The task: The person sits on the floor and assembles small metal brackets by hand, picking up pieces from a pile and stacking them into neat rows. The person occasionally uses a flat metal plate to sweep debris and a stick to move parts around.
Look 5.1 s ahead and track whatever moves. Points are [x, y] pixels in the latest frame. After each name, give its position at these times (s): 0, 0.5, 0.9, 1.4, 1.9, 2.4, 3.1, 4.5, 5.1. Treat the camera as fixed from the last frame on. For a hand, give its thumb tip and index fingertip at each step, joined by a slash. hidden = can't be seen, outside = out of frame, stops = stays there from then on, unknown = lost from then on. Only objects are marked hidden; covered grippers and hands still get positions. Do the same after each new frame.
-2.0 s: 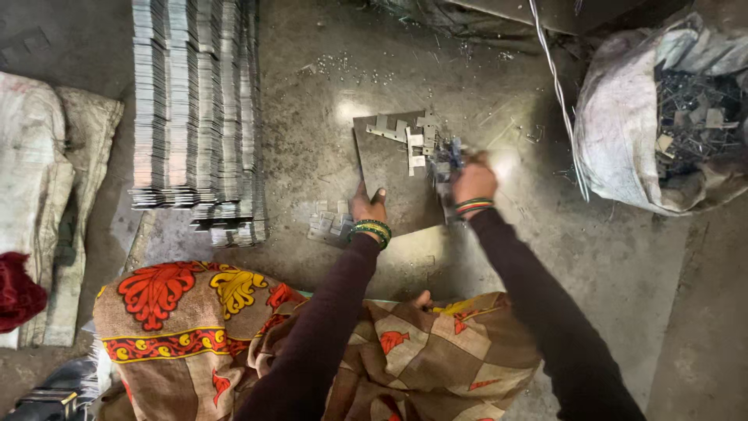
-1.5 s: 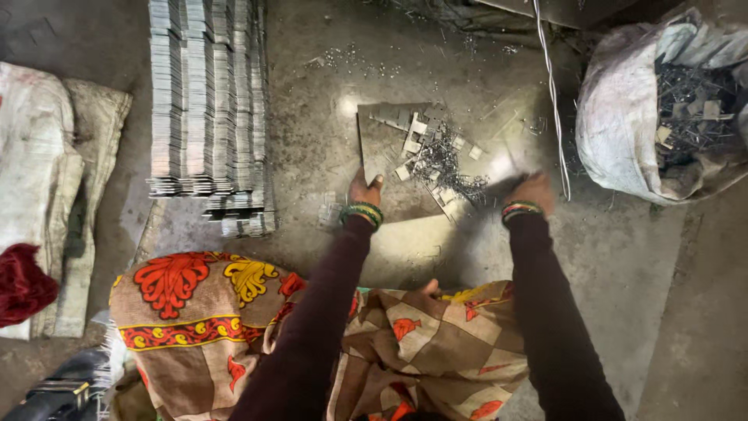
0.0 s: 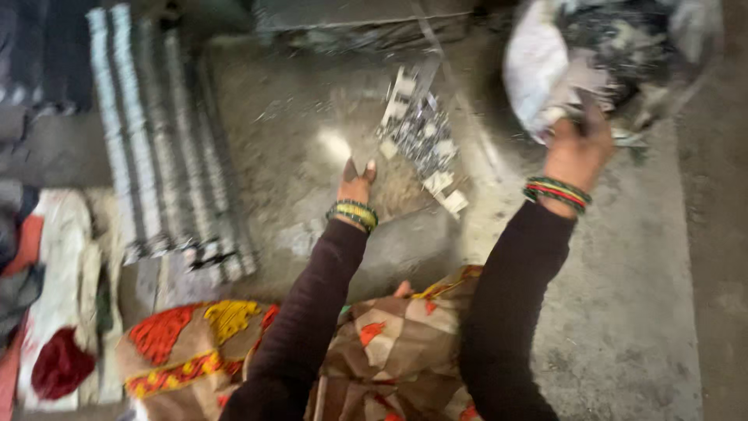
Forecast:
flat dark metal plate: [400, 161] [516, 74] [268, 158] [238, 117] [406, 84] [354, 173] [392, 183] [537, 184] [536, 203]
long twisted metal rod: [450, 82] [450, 82] [450, 82] [450, 82] [450, 82] [450, 82] [450, 82] [450, 82] [466, 34]
bunch of metal scraps and shavings: [421, 138] [639, 74] hidden hidden hidden hidden hidden hidden hidden
left hand: [379, 158]/[369, 153] [484, 47]/[465, 40] [250, 170]/[232, 163] [229, 127]/[214, 119] [382, 125]/[380, 119] [341, 192]/[328, 181] [375, 203]/[363, 196] [515, 208]/[508, 188] [455, 229]/[461, 217]
right hand: [556, 122]/[572, 96] [649, 179]/[662, 166] [448, 239]/[435, 232] [432, 126]/[427, 108] [453, 143]/[456, 127] [508, 151]/[510, 140] [492, 181]/[515, 170] [570, 144]/[571, 127] [513, 141]/[516, 135]

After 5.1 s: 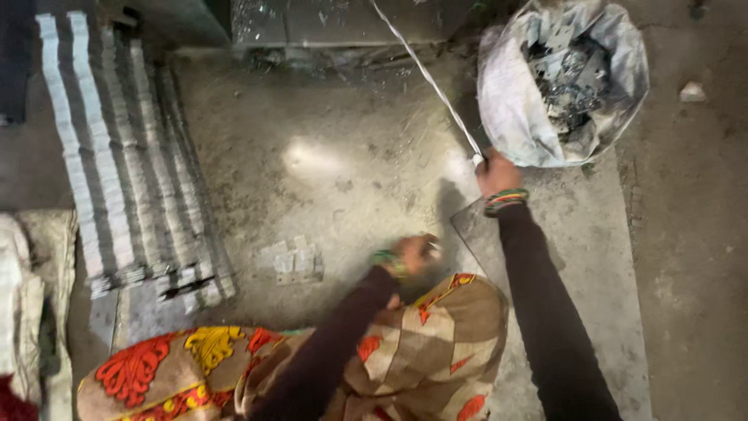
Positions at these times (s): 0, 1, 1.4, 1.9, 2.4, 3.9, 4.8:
long twisted metal rod: [427, 76] outside [319, 25] [317, 93] hidden hidden hidden
pile of loose notched metal brackets: hidden hidden hidden hidden [316, 69] [325, 138] [310, 102]
left hand: [428, 255]/[432, 242] [297, 286]/[279, 269] [308, 305]/[295, 286] [304, 289]/[288, 272] [308, 294]/[292, 278] [305, 287]/[288, 270] [305, 274]/[288, 258]
right hand: [474, 167]/[476, 160] [322, 4]/outside outside [364, 198]/[367, 176] outside outside [343, 36]/outside

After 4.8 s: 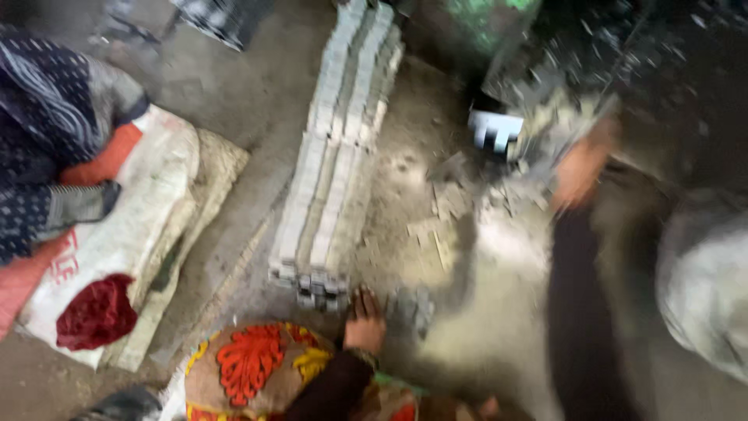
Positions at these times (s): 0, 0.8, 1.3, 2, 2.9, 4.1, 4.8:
long twisted metal rod: hidden [588, 159] [615, 131] [591, 86] [631, 244] [687, 205] [677, 273]
pile of loose notched metal brackets: [497, 175] [494, 211] [503, 184] [506, 190] [479, 208] [492, 203] [490, 204]
right hand: [585, 149]/[612, 116] [556, 263]/[575, 231] [552, 242]/[571, 221] [578, 184]/[583, 155] [573, 408]/[579, 384] [623, 333]/[629, 312] [640, 395]/[656, 364]

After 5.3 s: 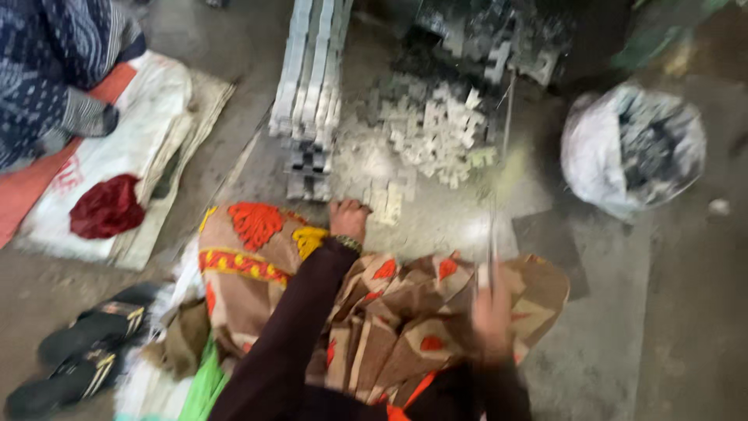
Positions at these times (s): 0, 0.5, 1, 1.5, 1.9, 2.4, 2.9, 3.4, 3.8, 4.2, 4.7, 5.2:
long twisted metal rod: [504, 158] [462, 170] [493, 138] [523, 156] hidden hidden hidden hidden hidden hidden hidden hidden
small stack of notched metal brackets: [385, 201] [385, 201] [385, 201] [385, 201] [385, 201] [360, 192] [352, 188] [377, 180] [378, 190] [378, 196] [372, 191] [371, 190]
left hand: [363, 216]/[369, 213] [360, 219]/[371, 205] [415, 305]/[430, 286] [386, 214]/[391, 196] [369, 208]/[370, 201] [354, 187]/[351, 193] [347, 182]/[352, 196] [381, 178]/[389, 176] [379, 183]/[386, 183] [380, 184]/[386, 192] [375, 184]/[385, 186] [371, 180]/[384, 185]
right hand: [483, 277]/[492, 251] [482, 298]/[486, 270] [489, 235]/[496, 212] [522, 250]/[512, 252] [500, 139]/[481, 141] [360, 162]/[374, 150] [354, 164]/[369, 141] [456, 167]/[453, 144] [450, 183]/[458, 163] [429, 194]/[438, 187] [411, 173]/[425, 166] [410, 179]/[426, 166]

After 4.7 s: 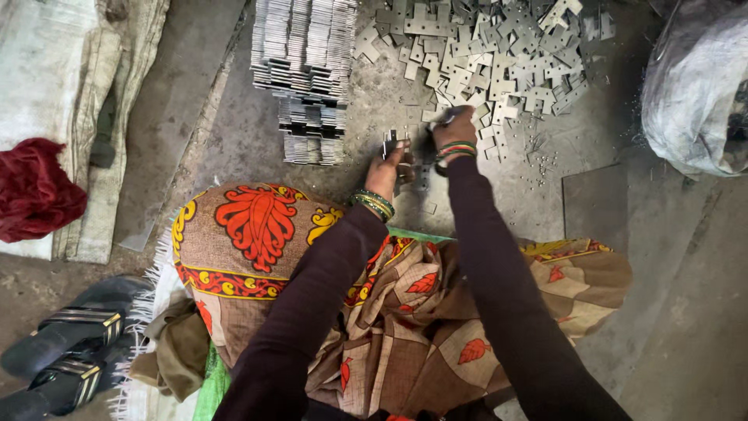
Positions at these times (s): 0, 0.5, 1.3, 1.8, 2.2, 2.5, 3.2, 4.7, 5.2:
small stack of notched metal brackets: [396, 158] [397, 159] [402, 171] [411, 173] [418, 166] [420, 153] [417, 154] [395, 167] [394, 167]
pile of loose notched metal brackets: [491, 56] [491, 56] [491, 56] [491, 56] [491, 56] [491, 56] [478, 42] [461, 94] [461, 94]
left hand: [399, 147]/[410, 146] [395, 142]/[409, 146] [404, 149]/[416, 156] [412, 143]/[433, 157] [422, 147]/[442, 155] [424, 144]/[433, 146] [424, 162]/[427, 144] [393, 145]/[413, 146] [377, 140]/[411, 139]
right hand: [439, 122]/[458, 113] [439, 134]/[462, 118] [461, 172]/[472, 171] [478, 173]/[486, 159] [546, 83]/[540, 52] [564, 81]/[570, 67] [577, 63]/[579, 46] [470, 123]/[475, 79] [443, 106]/[445, 79]

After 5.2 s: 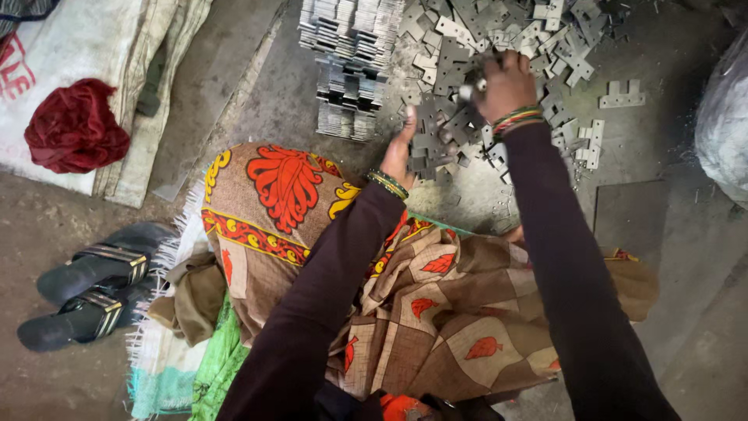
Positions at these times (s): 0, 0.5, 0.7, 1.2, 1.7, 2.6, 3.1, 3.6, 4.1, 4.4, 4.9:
small stack of notched metal brackets: [421, 143] [412, 144] [415, 149] [420, 143] [435, 150] [432, 156] [420, 150] [411, 142] [417, 145] [433, 148] [428, 139]
left hand: [408, 113]/[441, 118] [405, 116]/[428, 125] [412, 119]/[431, 126] [413, 116]/[430, 123] [431, 121]/[455, 133] [435, 117]/[456, 135] [422, 112]/[438, 130] [407, 109]/[425, 122] [412, 110]/[429, 126] [422, 111]/[453, 130] [418, 112]/[447, 118]
right hand: [476, 90]/[483, 61] [495, 99]/[494, 77] [479, 133]/[471, 106] [473, 155]/[459, 132] [502, 134]/[506, 120] [522, 142]/[504, 131] [499, 153]/[505, 144] [479, 171]/[486, 169] [508, 159]/[514, 158] [490, 121]/[498, 102] [498, 139]/[498, 130]

